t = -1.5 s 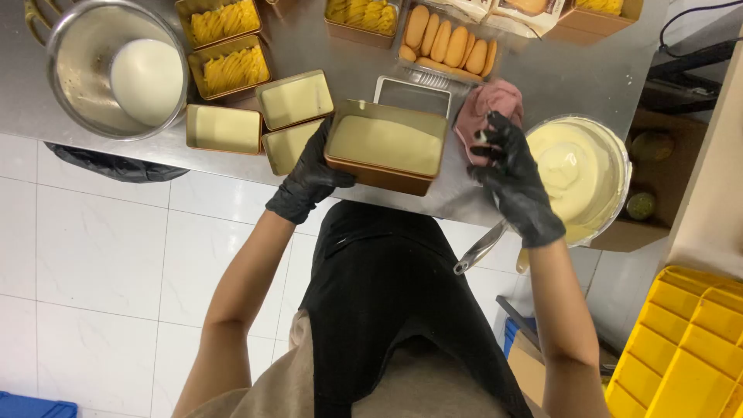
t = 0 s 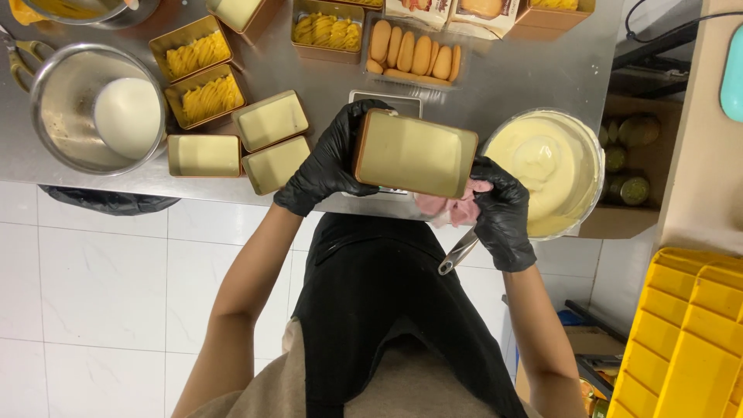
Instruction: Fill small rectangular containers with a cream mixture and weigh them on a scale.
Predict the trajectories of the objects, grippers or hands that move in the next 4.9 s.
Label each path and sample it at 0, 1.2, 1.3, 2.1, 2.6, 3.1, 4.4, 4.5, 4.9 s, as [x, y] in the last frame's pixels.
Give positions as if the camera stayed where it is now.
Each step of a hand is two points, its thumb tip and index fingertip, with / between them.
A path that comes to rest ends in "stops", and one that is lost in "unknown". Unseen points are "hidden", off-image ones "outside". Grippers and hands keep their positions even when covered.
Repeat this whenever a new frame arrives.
gold rectangular tin of cream: [416, 154] [401, 179] [407, 180] [400, 167] [404, 178] [402, 165] [294, 215] [276, 224] [268, 200]
pink cloth: [453, 203] [452, 165] [453, 168] [458, 209] [449, 173] [434, 184] [426, 146] [440, 133] [422, 140]
left hand: [385, 189]/[385, 111] [381, 174]/[392, 138] [387, 176]/[391, 140] [382, 164]/[384, 130] [393, 176]/[393, 143] [393, 167]/[385, 136] [285, 227]/[280, 195] [275, 239]/[264, 215] [278, 216]/[265, 201]
right hand: [474, 184]/[475, 166] [460, 154]/[448, 139] [459, 156]/[453, 137] [479, 199]/[452, 178] [456, 170]/[436, 150] [441, 185]/[428, 185] [426, 159]/[431, 117] [397, 162]/[392, 126] [336, 181]/[321, 148]

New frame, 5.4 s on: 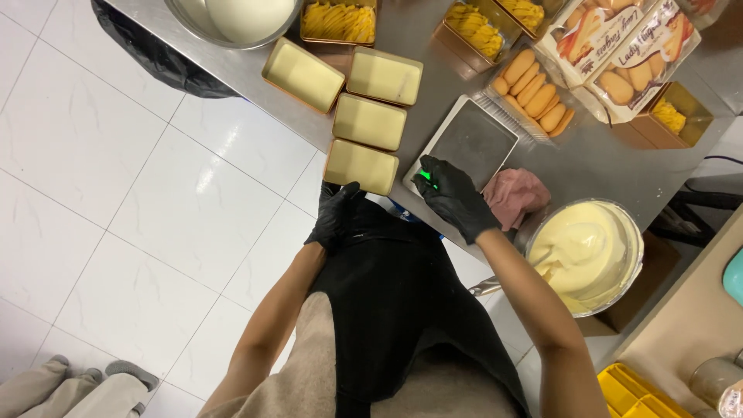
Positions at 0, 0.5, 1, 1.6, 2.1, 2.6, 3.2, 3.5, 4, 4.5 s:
gold rectangular tin of cream: [361, 167] [373, 154] [377, 140] [378, 135] [377, 141] [386, 133] stops
pink cloth: [515, 196] [515, 196] [515, 196] [515, 196] [515, 196] [515, 196] [515, 196] [515, 196] [515, 196] [540, 176]
gold rectangular tin with yellow filling: [339, 21] [339, 21] [339, 21] [339, 21] [339, 21] [339, 21] outside [468, 67] [517, 152] [521, 157]
gold rectangular tin of cream: [369, 122] [379, 110] [399, 87] stops
yellow-handled spatula: [548, 278] [548, 278] [548, 278] [548, 278] [548, 278] [548, 278] [548, 278] [548, 278] [548, 278] [569, 285]
left hand: [356, 187]/[344, 160] [365, 172]/[365, 166] [341, 146]/[338, 140] [344, 147]/[339, 133] [343, 150]/[342, 152] [342, 94]/[334, 83] [334, 6]/outside [420, 97]/[436, 83] [469, 180]/[490, 170] [507, 203]/[533, 185]
right hand: [418, 180]/[424, 159] [410, 115]/[414, 125] [403, 154]/[407, 165] [403, 161]/[405, 165] [401, 162]/[403, 165] [393, 159]/[388, 160] [507, 267]/[489, 241] [559, 350]/[538, 326] [540, 323]/[554, 317] [548, 313]/[572, 304]

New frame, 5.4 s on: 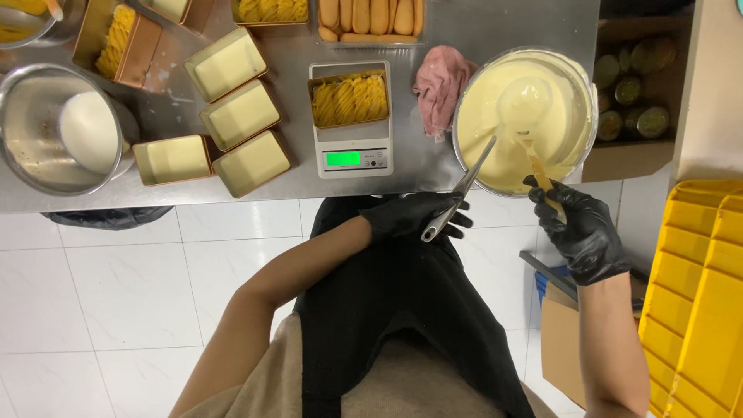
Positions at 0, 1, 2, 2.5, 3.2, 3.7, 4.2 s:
steel ladle: [476, 168] [450, 173] [476, 143] [488, 140] [505, 142] [493, 137] [443, 140]
yellow-handled spatula: [535, 163] [555, 177] [526, 198] [591, 202] [529, 193] [596, 221] [590, 176]
left hand: [455, 202]/[467, 205] [416, 183]/[418, 205] [445, 158]/[443, 188] [450, 161]/[449, 188] [468, 167]/[468, 194] [459, 156]/[457, 188] [385, 172]/[386, 207]
right hand: [557, 187]/[534, 181] [562, 242]/[566, 222] [545, 256]/[557, 229] [613, 286]/[625, 258] [549, 259]/[556, 235] [599, 299]/[611, 283] [573, 249]/[567, 226]

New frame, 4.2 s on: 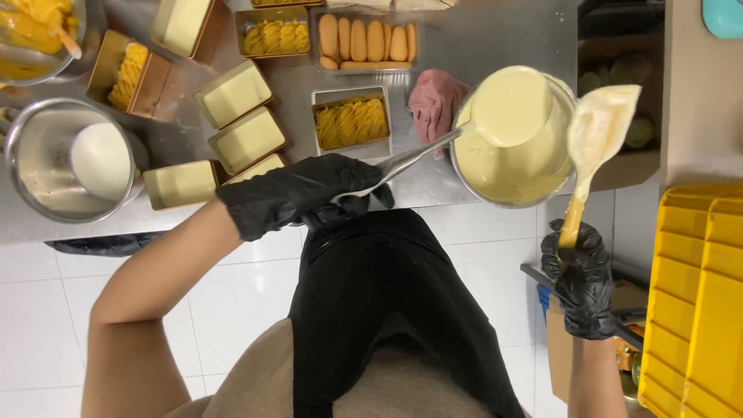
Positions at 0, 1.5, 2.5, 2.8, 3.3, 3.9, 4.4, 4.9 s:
steel ladle: [435, 144] [258, 139] [251, 147] [238, 147] [225, 144] [243, 136] [417, 150] [397, 176]
yellow-handled spatula: [583, 180] [303, 93] [282, 102] [277, 102] [312, 110] [325, 127] [418, 162] [378, 163]
left hand: [382, 174]/[384, 208] [278, 220]/[291, 210] [277, 228]/[286, 220] [268, 223]/[285, 231] [259, 215]/[276, 228] [272, 207]/[296, 219] [422, 200]/[429, 217] [346, 161]/[302, 93]
right hand: [569, 250]/[563, 229] [456, 155]/[438, 113] [435, 149]/[414, 123] [434, 151]/[413, 118] [454, 163]/[448, 146] [424, 164]/[417, 161] [543, 224]/[529, 215] [558, 241]/[583, 217]

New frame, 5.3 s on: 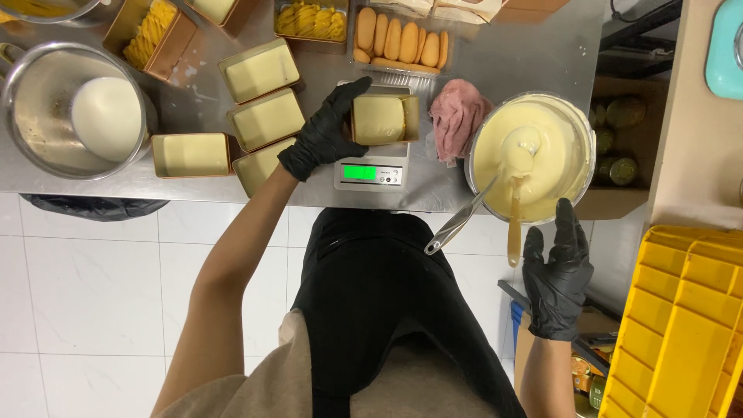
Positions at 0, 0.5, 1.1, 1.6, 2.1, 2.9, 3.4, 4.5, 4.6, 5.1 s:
gold rectangular tin with yellow filling: [383, 118] [398, 135] [449, 164] [468, 175] [431, 185] [343, 205] [304, 208] [294, 178] [293, 169] [286, 168]
left hand: [366, 148]/[363, 79] [375, 173]/[381, 106] [425, 207]/[408, 126] [437, 213]/[426, 129] [407, 228]/[413, 135] [337, 238]/[309, 192] [310, 235]/[275, 211] [296, 206]/[261, 158] [292, 199]/[260, 150] [293, 199]/[244, 171]
right hand: [535, 232]/[563, 202] [479, 213]/[503, 168] [475, 206]/[506, 114] [485, 207]/[523, 127] [443, 221]/[447, 183] [383, 216]/[369, 194] [349, 205]/[340, 194] [339, 179]/[341, 189] [337, 172]/[338, 180] [331, 179]/[327, 180]

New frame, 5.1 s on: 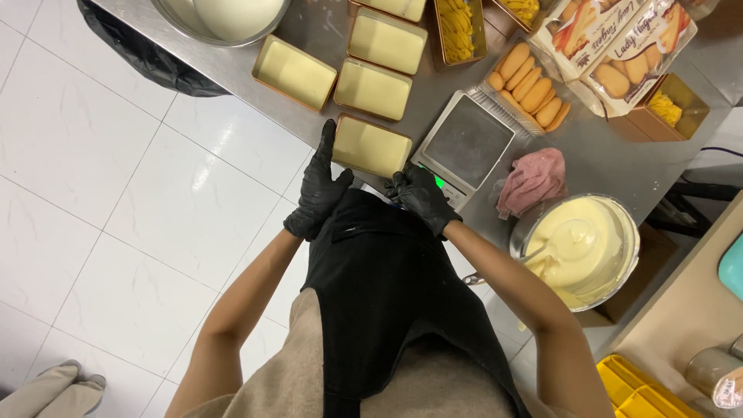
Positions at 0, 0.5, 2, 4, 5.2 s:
gold rectangular tin with yellow filling: [371, 147] [363, 154] [377, 129] stops
gold rectangular tin with yellow filling: hidden hidden outside [560, 160] [560, 160]
steel ladle: [531, 255] [531, 255] [531, 255] [531, 255] [520, 221]
yellow-handled spatula: [547, 268] [547, 268] [547, 268] [547, 268] [572, 294]
left hand: [350, 173]/[326, 122] [322, 155]/[320, 134] outside [428, 205]/[429, 213] [453, 226]/[464, 207]
right hand: [395, 177]/[387, 174] [385, 177]/[378, 181] [448, 243]/[456, 204] [504, 308]/[542, 295] [553, 362]/[565, 337]

